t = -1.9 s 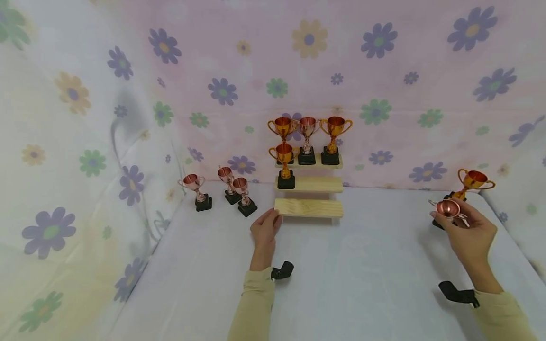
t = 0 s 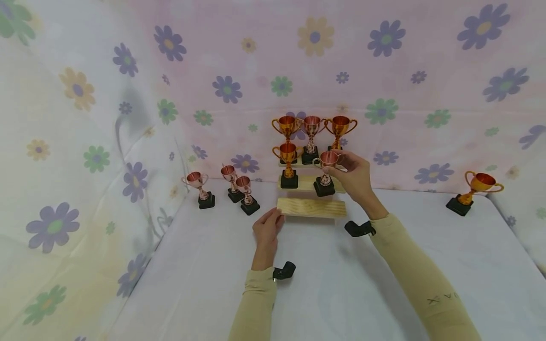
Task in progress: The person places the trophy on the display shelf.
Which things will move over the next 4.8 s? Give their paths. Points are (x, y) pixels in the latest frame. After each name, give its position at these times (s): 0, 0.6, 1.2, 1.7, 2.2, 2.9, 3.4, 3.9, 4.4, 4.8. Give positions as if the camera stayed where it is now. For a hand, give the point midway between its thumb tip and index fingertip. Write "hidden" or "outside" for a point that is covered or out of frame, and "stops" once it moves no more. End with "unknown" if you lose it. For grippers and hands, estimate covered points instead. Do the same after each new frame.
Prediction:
rose-gold trophy with black base: (327, 173) (317, 168) (314, 166) stops
right hand: (322, 160) (312, 155) (308, 153) (323, 161) (435, 192) (487, 182) (469, 173) (476, 173) (472, 175) (464, 175)

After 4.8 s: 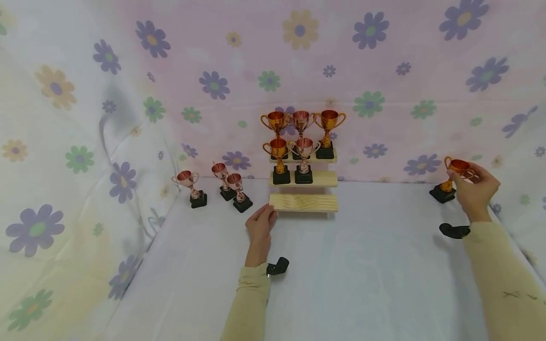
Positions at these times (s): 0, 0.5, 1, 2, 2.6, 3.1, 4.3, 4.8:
gold trophy with black base: (450, 181) (425, 173) (367, 175) (340, 170) (329, 163) stops
left hand: (266, 205) (266, 205) (266, 204) (266, 205) (265, 205) (266, 205) (236, 217) (176, 192)
right hand: (452, 166) (426, 161) (370, 162) (338, 157) (324, 148) (325, 148) (331, 205) (331, 204)

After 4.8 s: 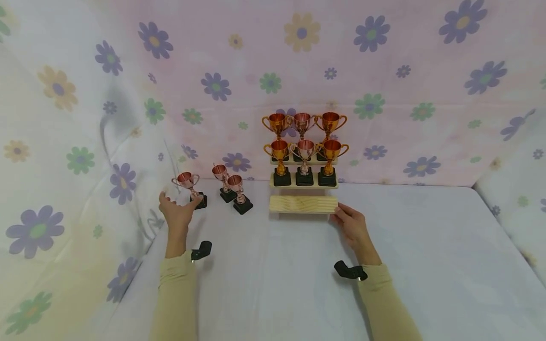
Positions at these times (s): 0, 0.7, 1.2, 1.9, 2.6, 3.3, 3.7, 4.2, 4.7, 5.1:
rose-gold trophy with black base: (192, 189) (194, 192) (185, 197) (248, 201) (304, 195) (327, 190) stops
left hand: (176, 194) (184, 178) (175, 183) (240, 192) (301, 184) (324, 174) (327, 174) (322, 176) (266, 216) (204, 197)

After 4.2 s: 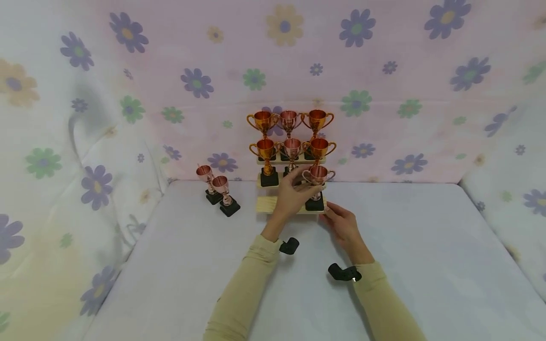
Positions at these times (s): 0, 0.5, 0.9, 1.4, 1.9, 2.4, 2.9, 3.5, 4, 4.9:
rose-gold trophy with black base: (225, 196) (225, 196) (225, 196) (225, 196) (229, 195) (229, 202) (233, 205) (259, 195) (279, 194) (292, 188)
left hand: (310, 176) (253, 218) (187, 200) (205, 189) (216, 185) (221, 189) (225, 191) (250, 182) (275, 182) (288, 174)

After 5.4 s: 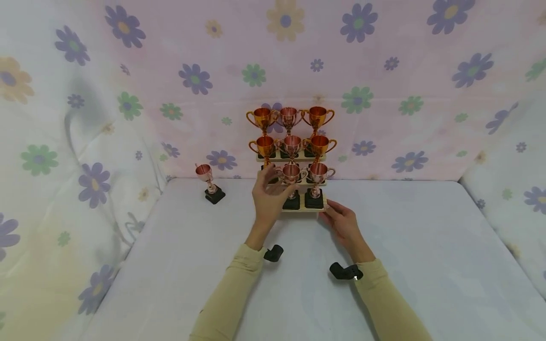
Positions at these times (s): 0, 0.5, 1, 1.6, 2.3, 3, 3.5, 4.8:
rose-gold trophy with black base: (209, 183) (209, 183) (209, 183) (206, 187) (202, 192) (225, 191) (250, 192) (268, 187)
left hand: (280, 175) (195, 183) (188, 169) (199, 172) (197, 177) (218, 177) (242, 179) (263, 174)

